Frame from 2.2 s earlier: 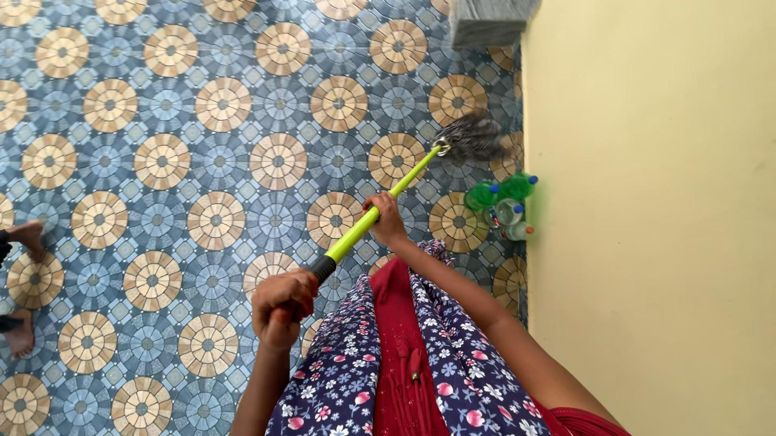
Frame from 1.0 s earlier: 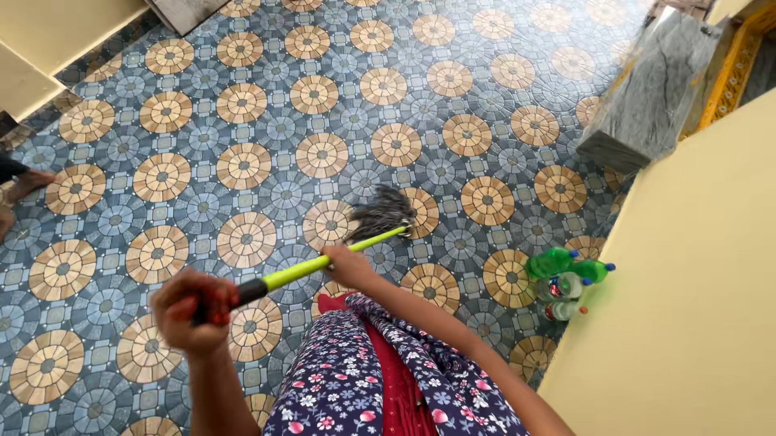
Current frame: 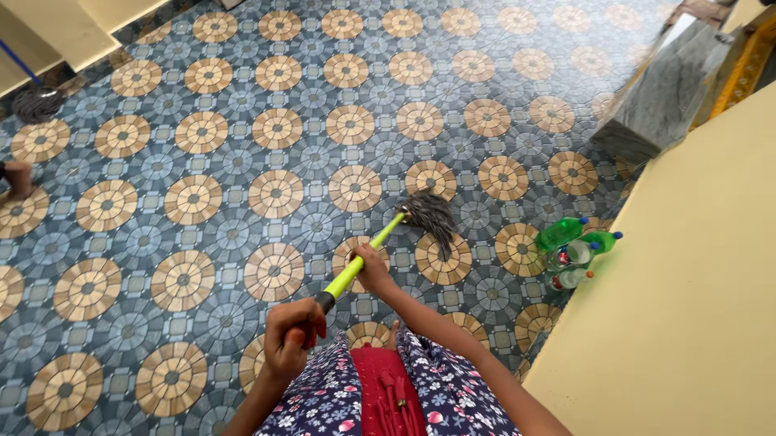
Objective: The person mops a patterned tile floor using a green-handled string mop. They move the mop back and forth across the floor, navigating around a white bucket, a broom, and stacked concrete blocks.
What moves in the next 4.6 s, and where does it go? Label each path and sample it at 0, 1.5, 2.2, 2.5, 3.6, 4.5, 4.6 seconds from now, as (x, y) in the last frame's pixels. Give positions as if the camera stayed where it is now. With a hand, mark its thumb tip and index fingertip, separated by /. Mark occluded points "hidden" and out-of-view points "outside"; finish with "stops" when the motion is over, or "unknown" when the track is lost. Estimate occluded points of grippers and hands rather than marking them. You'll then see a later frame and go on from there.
green-handled string mop: (381, 237) (389, 305) (282, 228) (253, 209) (419, 251) (294, 147) (272, 142)
left hand: (300, 321)/(320, 316) (237, 273)/(252, 276) (144, 307)/(167, 316) (175, 293)/(187, 299) (300, 231)/(317, 230) (238, 202)/(247, 212) (233, 204)/(241, 213)
right hand: (351, 264)/(354, 259) (357, 299)/(364, 292) (265, 258)/(276, 256) (249, 251)/(258, 246) (386, 254)/(393, 250) (287, 190)/(290, 185) (268, 192)/(271, 185)

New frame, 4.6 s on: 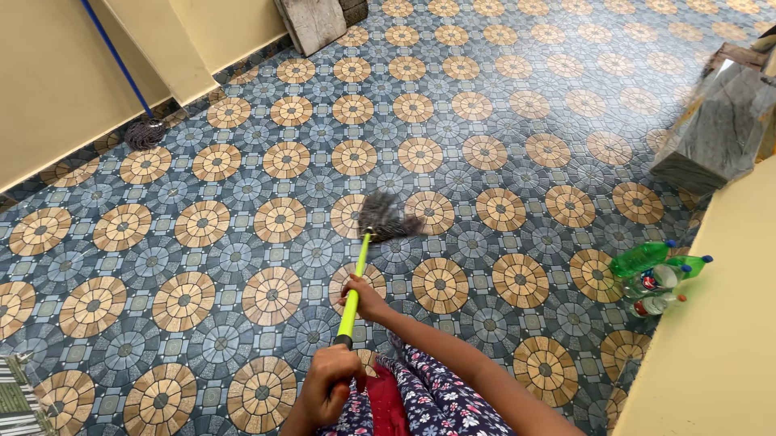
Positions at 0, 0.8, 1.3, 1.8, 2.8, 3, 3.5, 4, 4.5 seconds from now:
green-handled string mop: (361, 263) (336, 232) (453, 223) (475, 254) (343, 236) (362, 229) (469, 219) (490, 251) (417, 211)
left hand: (351, 386)/(352, 388) (270, 289)/(286, 291) (383, 227)/(390, 236) (398, 249)/(404, 259) (295, 306)/(308, 310) (287, 292)/(300, 290) (395, 225)/(402, 231) (420, 247)/(425, 256) (373, 269)/(379, 271)
right hand: (337, 302)/(340, 294) (316, 270)/(314, 261) (432, 238)/(433, 232) (447, 267)/(449, 262) (327, 278)/(326, 271) (339, 267)/(338, 260) (440, 236)/(444, 228) (460, 256)/(465, 254) (392, 241)/(393, 232)

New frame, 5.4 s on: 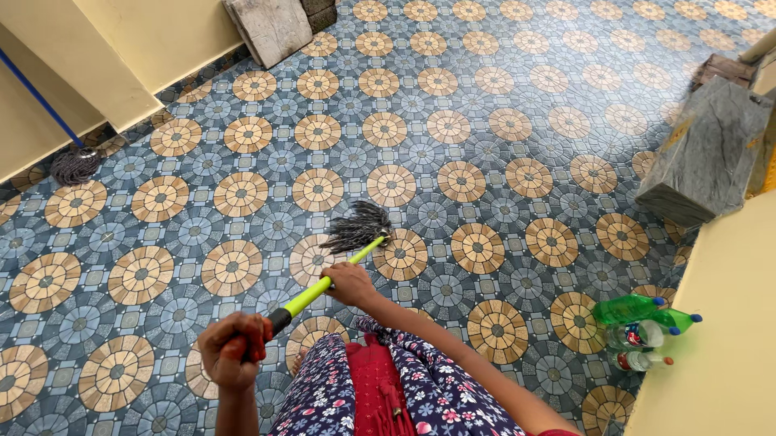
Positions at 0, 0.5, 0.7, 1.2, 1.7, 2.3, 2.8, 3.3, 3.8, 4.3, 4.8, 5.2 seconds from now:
green-handled string mop: (355, 259) (458, 280) (483, 312) (480, 326) (394, 214) (303, 181) (396, 164) (504, 204) (514, 188) (472, 103) (389, 89) (416, 83)
left hand: (238, 337)/(257, 335) (368, 313)/(376, 315) (388, 329)/(392, 335) (381, 319)/(385, 328) (340, 279)/(342, 283) (225, 196)/(247, 201) (285, 135)/(299, 133) (433, 131)/(439, 145) (465, 121)/(468, 129) (431, 94)/(436, 100) (341, 99)/(344, 108) (307, 67)/(316, 74)
right hand: (324, 291)/(324, 279) (428, 294)/(431, 282) (446, 318)/(454, 307) (440, 315)/(469, 307) (373, 234)/(382, 224) (286, 228)/(286, 216) (367, 188)/(371, 181) (475, 216)/(484, 210) (498, 195)/(498, 196) (452, 139)/(449, 137) (365, 129)/(363, 123) (382, 114)/(381, 110)

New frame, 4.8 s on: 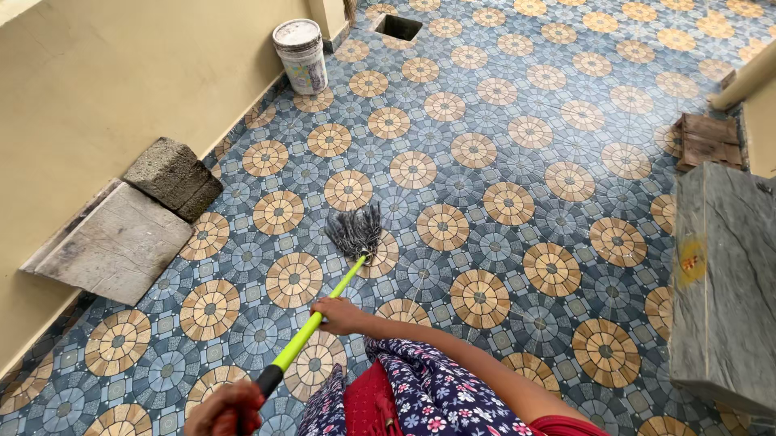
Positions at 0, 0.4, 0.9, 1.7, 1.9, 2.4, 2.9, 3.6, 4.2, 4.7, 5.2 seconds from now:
green-handled string mop: (338, 289) (380, 257) (503, 204) (464, 142) (436, 114) (400, 90) (474, 64) (574, 89) (531, 24) outside outside
left hand: (243, 404)/(253, 404) (198, 327)/(214, 331) (409, 175)/(418, 184) (384, 108)/(393, 117) (377, 108)/(386, 113) (352, 79)/(361, 86) (416, 20)/(423, 26) (493, 23)/(506, 17) (513, 39)/(513, 46) outside outside
right hand: (316, 330)/(313, 318) (341, 293)/(341, 283) (470, 224)/(476, 211) (433, 168)/(438, 170) (407, 148)/(413, 148) (374, 142)/(373, 134) (445, 101)/(448, 95) (564, 80)/(571, 83) (529, 28)/(534, 25) (476, 16)/(481, 13) outside

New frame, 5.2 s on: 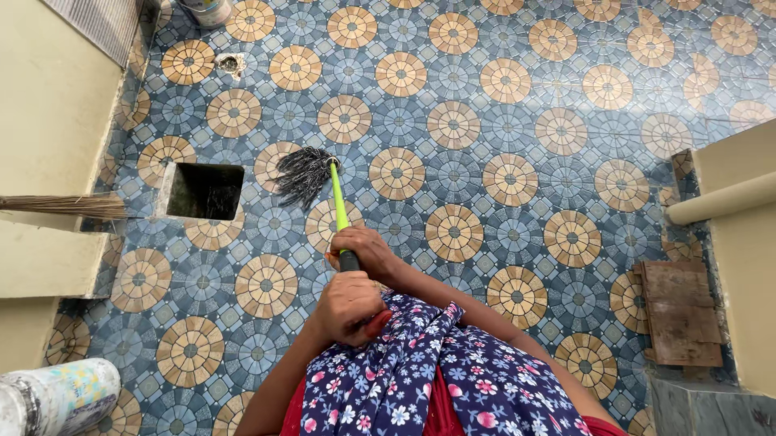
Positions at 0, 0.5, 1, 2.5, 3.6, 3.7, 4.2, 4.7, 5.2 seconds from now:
green-handled string mop: (341, 212) (418, 133) (485, 56) outside outside outside (587, 47) (512, 67) (542, 130)
left hand: (388, 312)/(372, 315) (398, 187)/(388, 194) (423, 24)/(425, 51) outside outside outside outside (594, 23)/(579, 31) (603, 49)/(596, 56)
right hand: (332, 259)/(338, 254) (384, 166)/(390, 167) (438, 97)/(450, 79) outside outside outside (570, 51)/(576, 53) (516, 92)/(515, 95) (531, 150)/(535, 149)

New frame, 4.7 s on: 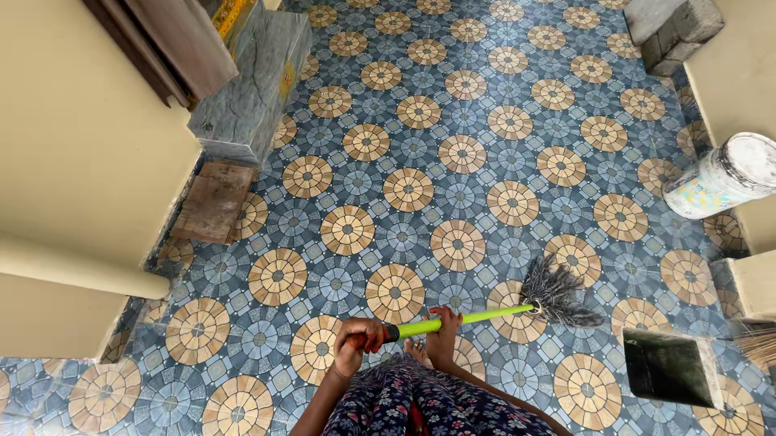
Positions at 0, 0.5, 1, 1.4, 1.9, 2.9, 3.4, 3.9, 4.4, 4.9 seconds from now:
green-handled string mop: (470, 317) (461, 205) (370, 139) (353, 96) (422, 68) (586, 22) outside outside outside outside
left hand: (356, 336)/(367, 341) (405, 245)/(395, 257) (391, 181)/(390, 178) (304, 81)/(314, 109) (346, 50)/(357, 69) outside outside outside outside outside
right hand: (424, 317)/(430, 310) (424, 231)/(424, 227) (356, 185)/(356, 178) (324, 153)/(328, 152) (392, 110)/(392, 100) (535, 57)/(542, 55) (485, 10)/(488, 3) outside outside outside

